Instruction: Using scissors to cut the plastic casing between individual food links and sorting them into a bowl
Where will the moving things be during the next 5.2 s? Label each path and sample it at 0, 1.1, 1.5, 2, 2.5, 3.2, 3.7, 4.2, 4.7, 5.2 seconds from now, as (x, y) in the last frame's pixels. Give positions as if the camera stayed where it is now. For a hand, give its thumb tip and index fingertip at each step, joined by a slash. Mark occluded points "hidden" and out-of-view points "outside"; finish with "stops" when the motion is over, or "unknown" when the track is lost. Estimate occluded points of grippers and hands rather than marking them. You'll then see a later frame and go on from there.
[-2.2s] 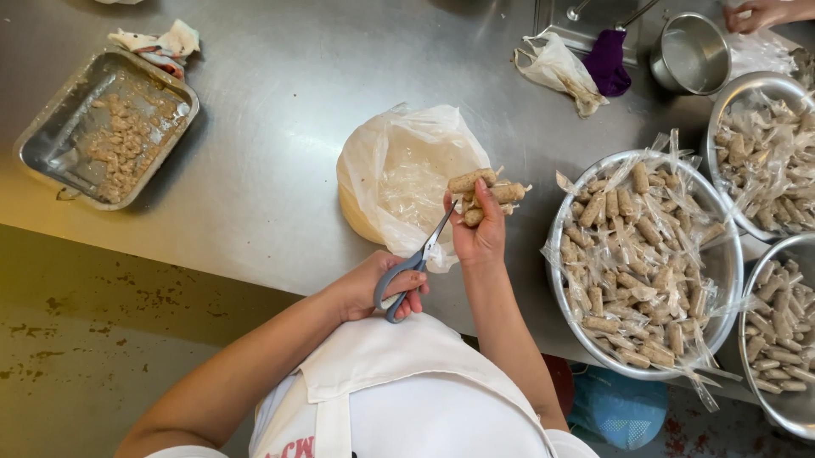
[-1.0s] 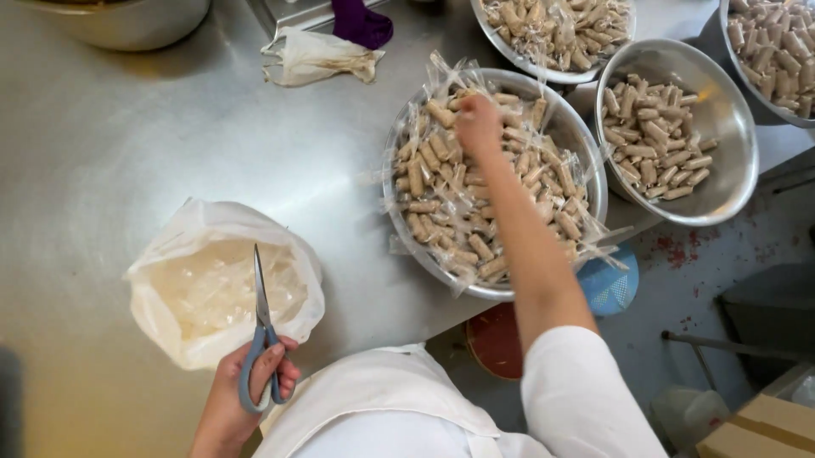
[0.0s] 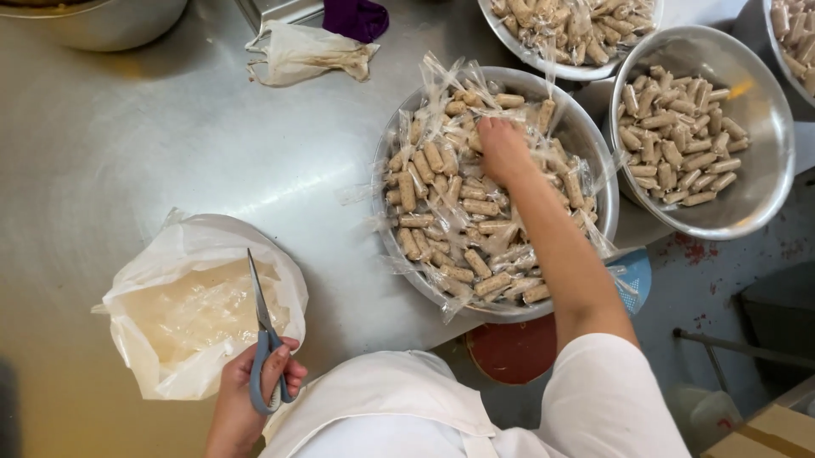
blue-gray handled scissors: (266, 335) (287, 330) (306, 364) (220, 408) (209, 421) (207, 422) (222, 414) outside (204, 419) (202, 429)
bunch of wrapped sausage links: hidden (567, 178) (406, 200) (258, 300) (245, 325) (257, 314) (270, 303) (219, 271) (244, 256) (253, 256)
left hand: (284, 347)/(298, 350) (304, 344)/(313, 345) (316, 393)/(309, 386) (228, 442)/(232, 426) outside/(224, 441) outside/(225, 449) (228, 450)/(231, 437) outside (224, 440)/(239, 449) (221, 452)/outside
right hand: (497, 162)/(485, 138) (562, 202)/(579, 178) (397, 232)/(399, 203) (266, 334)/(235, 298) (268, 368)/(219, 320) (278, 353)/(257, 322) (293, 319)/(281, 298) (217, 292)/(205, 268) (236, 248)/(231, 230) (237, 248)/(247, 236)

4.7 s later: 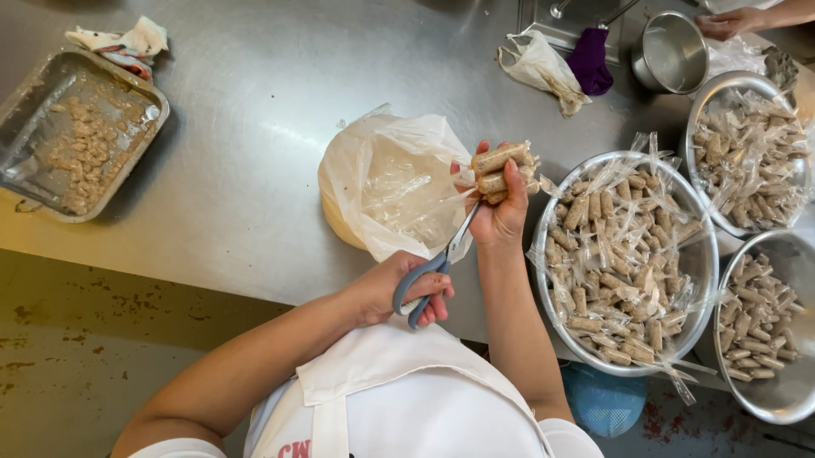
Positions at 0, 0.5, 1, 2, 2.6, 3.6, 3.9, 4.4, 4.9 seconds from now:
blue-gray handled scissors: (439, 261) (431, 267) (429, 264) (401, 264) (396, 261) (425, 239) (471, 244) (496, 252) (512, 258)
bunch of wrapped sausage links: (502, 173) (495, 177) (488, 182) (475, 201) (485, 232) hidden hidden hidden hidden
bunch of wrapped sausage links: hidden hidden hidden hidden hidden hidden (722, 309) (725, 272) (741, 323)
left hand: (451, 285)/(447, 299) (440, 292)/(434, 306) (439, 291)/(431, 304) (410, 286)/(406, 300) (396, 284)/(392, 297) (434, 257)/(430, 267) (483, 261)/(476, 269) (506, 269)/(499, 274) (521, 277)/(513, 281)
right hand: (511, 163)/(505, 149) (499, 164)/(497, 161) (498, 169)/(492, 171) (476, 181)/(479, 184) (488, 215)/(490, 221) (669, 315)/(669, 324) (709, 313)/(715, 308) (716, 287)/(714, 277) (721, 332)/(734, 323)

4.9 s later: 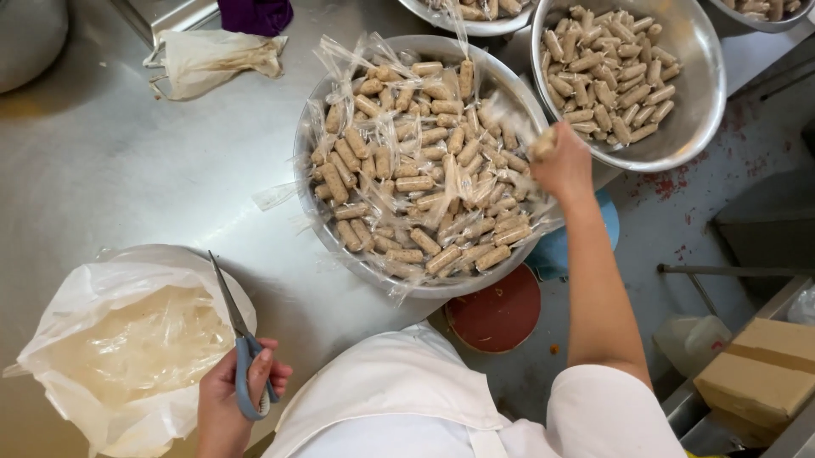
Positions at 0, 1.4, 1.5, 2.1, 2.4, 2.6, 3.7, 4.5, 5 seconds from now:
blue-gray handled scissors: (244, 340) (202, 395) (181, 412) outside outside outside outside (140, 456) outside
bunch of wrapped sausage links: (544, 144) (233, 255) (197, 292) (162, 343) (151, 352) (149, 363) (109, 333) (163, 278) (145, 294)
left hand: (268, 348)/(277, 347) (227, 421)/(216, 422) (203, 441)/(197, 433) outside outside outside outside outside outside
right hand: (536, 168)/(540, 148) (247, 287)/(216, 249) (217, 320)/(181, 286) (182, 367)/(160, 339) (174, 380)/(159, 349) (172, 391)/(156, 358) (119, 360)/(115, 342) (145, 283)/(146, 262) (124, 296)/(129, 274)

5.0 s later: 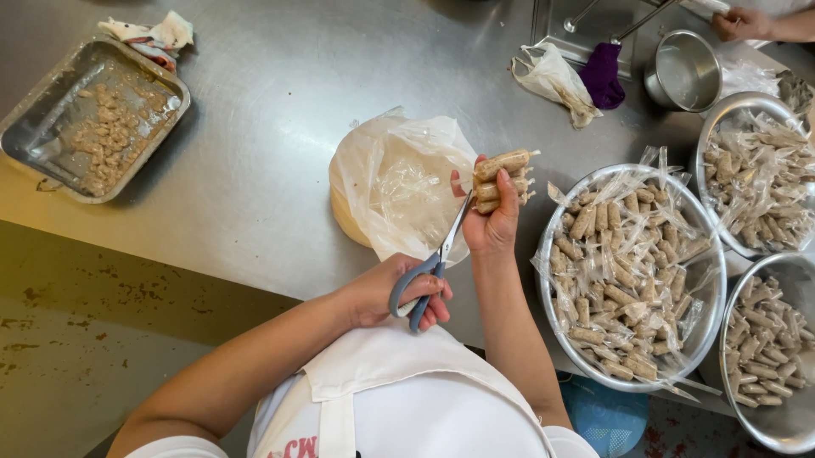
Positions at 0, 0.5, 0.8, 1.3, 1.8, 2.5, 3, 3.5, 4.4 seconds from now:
blue-gray handled scissors: (437, 258) (434, 256) (430, 258) (418, 257) (410, 254) (382, 204) (361, 115) (374, 87) (434, 190)
bunch of wrapped sausage links: (502, 179) (496, 186) (490, 192) (480, 197) (470, 205) hidden hidden hidden hidden
left hand: (447, 283)/(443, 299) (444, 276)/(442, 293) (439, 281)/(437, 296) (426, 278)/(423, 293) (417, 275)/(414, 291) (392, 225)/(393, 236) (383, 143)/(357, 112) (385, 126)/(380, 96) (434, 222)/(442, 198)
right hand: (501, 170)/(503, 160) (502, 177)/(500, 170) (497, 182)/(493, 175) (481, 189)/(482, 183) (464, 196)/(473, 191) (809, 269)/(784, 279) (448, 145)/(448, 129) (486, 104)/(495, 97) (575, 333)/(579, 310)

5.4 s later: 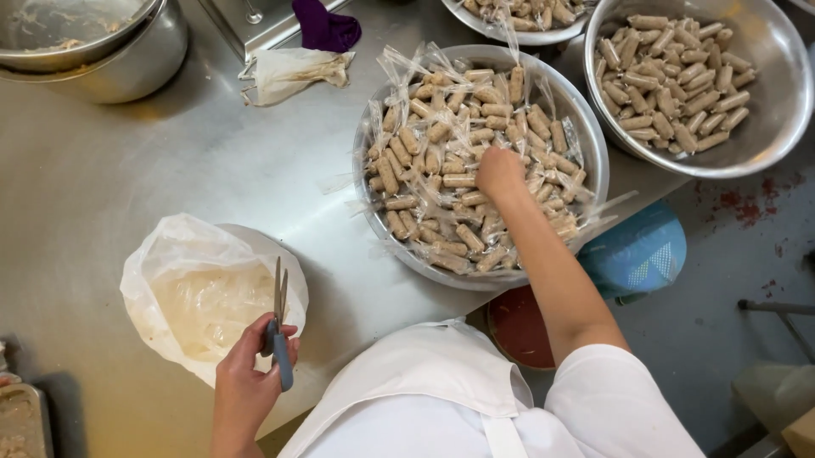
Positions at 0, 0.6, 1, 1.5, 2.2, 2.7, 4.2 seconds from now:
blue-gray handled scissors: (278, 331) (289, 307) (324, 284) (291, 320) (227, 387) (237, 382) (201, 416)
bunch of wrapped sausage links: hidden (463, 101) (509, 130) (452, 188) (452, 147) (258, 286) (261, 296)
left hand: (294, 348)/(280, 323) (303, 324)/(286, 298) (327, 304)/(320, 277) (304, 326)/(287, 303) (255, 415)/(237, 382) (253, 408)/(246, 405) (213, 441)/(224, 441)
right hand: (489, 171)/(495, 175) (483, 120)/(473, 108) (509, 152)/(517, 123) (473, 192)/(456, 165) (432, 152)/(440, 135) (268, 310)/(250, 278) (280, 301)/(253, 282)

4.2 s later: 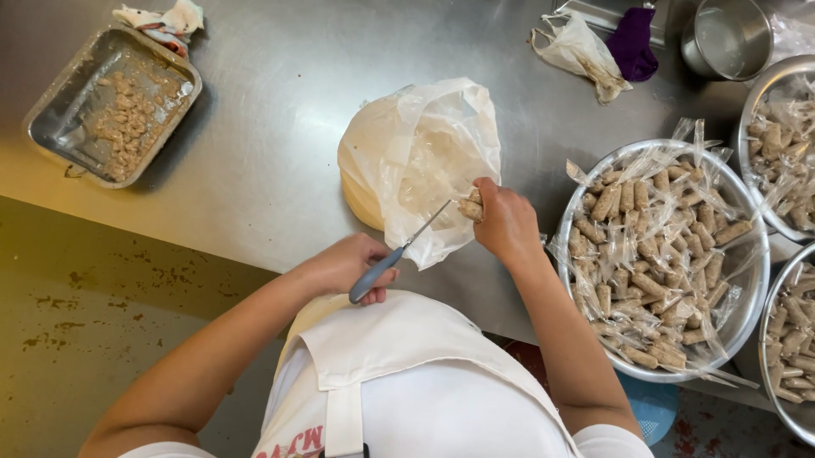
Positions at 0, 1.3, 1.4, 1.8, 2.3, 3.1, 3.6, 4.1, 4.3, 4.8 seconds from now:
blue-gray handled scissors: (397, 253) (453, 262) (451, 264) (447, 257) (442, 254) (434, 252) (431, 255) (425, 256) (420, 255) (417, 248)
bunch of wrapped sausage links: (472, 204) (529, 165) (527, 169) (522, 173) (515, 176) (520, 178) (509, 187) (500, 190) stops
left hand: (397, 281)/(393, 286) (461, 288)/(457, 305) (461, 285)/(458, 302) (454, 284)/(451, 297) (452, 277)/(446, 291) (445, 273)/(440, 288) (439, 278)/(435, 291) (435, 278)/(431, 293) (430, 274)/(425, 290) (425, 266)/(422, 282)
right hand: (483, 221)/(478, 188) (526, 159)/(525, 151) (525, 160)/(525, 151) (522, 164)/(516, 156) (515, 165)/(511, 158) (522, 168)/(515, 165) (508, 173)/(505, 172) (496, 179)/(504, 180) (500, 178)/(507, 179) (490, 182)/(512, 180)

